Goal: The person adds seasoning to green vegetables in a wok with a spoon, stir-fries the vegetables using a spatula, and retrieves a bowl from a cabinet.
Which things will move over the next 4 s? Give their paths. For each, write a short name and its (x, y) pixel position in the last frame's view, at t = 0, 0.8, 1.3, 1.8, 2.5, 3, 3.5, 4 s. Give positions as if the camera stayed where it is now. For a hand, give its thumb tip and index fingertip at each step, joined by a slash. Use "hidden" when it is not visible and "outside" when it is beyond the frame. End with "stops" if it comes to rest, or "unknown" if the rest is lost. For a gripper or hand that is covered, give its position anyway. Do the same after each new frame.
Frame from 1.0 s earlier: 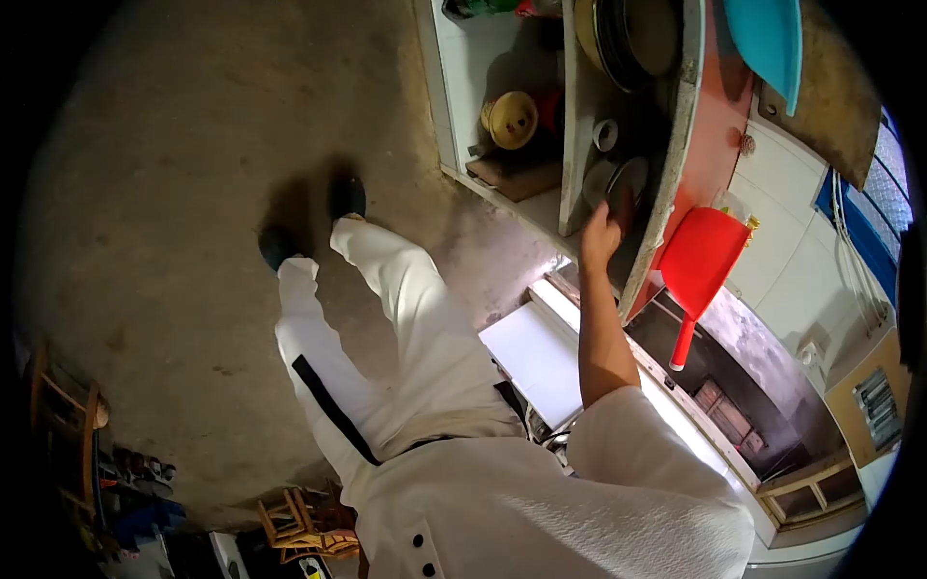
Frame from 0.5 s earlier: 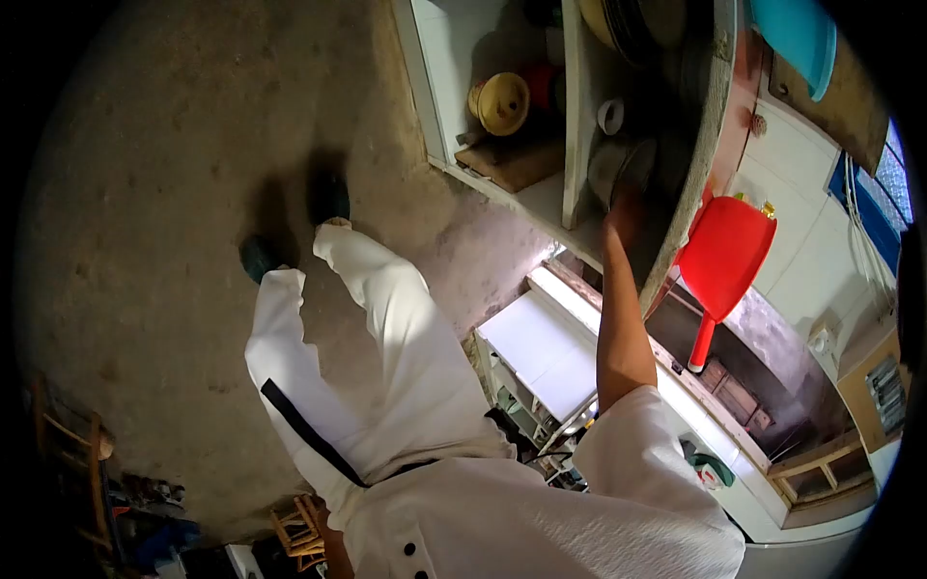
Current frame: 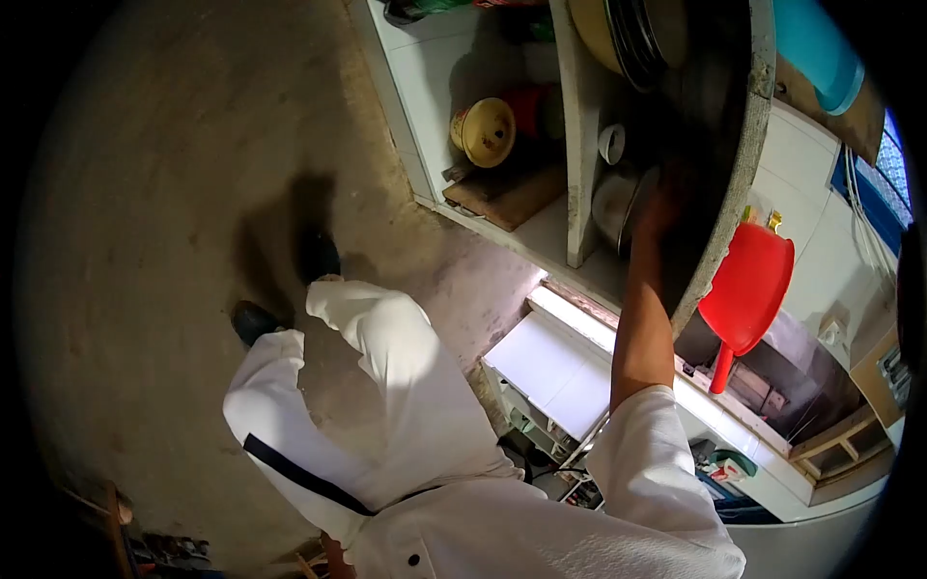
white bowl with green motif: hidden hidden (613, 254) (580, 528) (548, 525) (541, 527) (565, 486) (535, 513)
shallow metal dish: (640, 211) (621, 207) hidden hidden hidden hidden hidden hidden
left hand: (318, 514)/(326, 516) (237, 473)/(244, 476) (209, 523)/(211, 520) (577, 544)/(568, 529) (571, 520)/(564, 513) (605, 469)/(599, 465) (608, 455)/(604, 452) (607, 454)/(607, 455)
right hand: (661, 173)/(677, 165) (644, 223)/(651, 221) (612, 289)/(622, 281) (561, 551)/(572, 547) (541, 540)/(537, 538) (538, 539)/(535, 537) (559, 496)/(557, 495) (531, 522)/(529, 520)

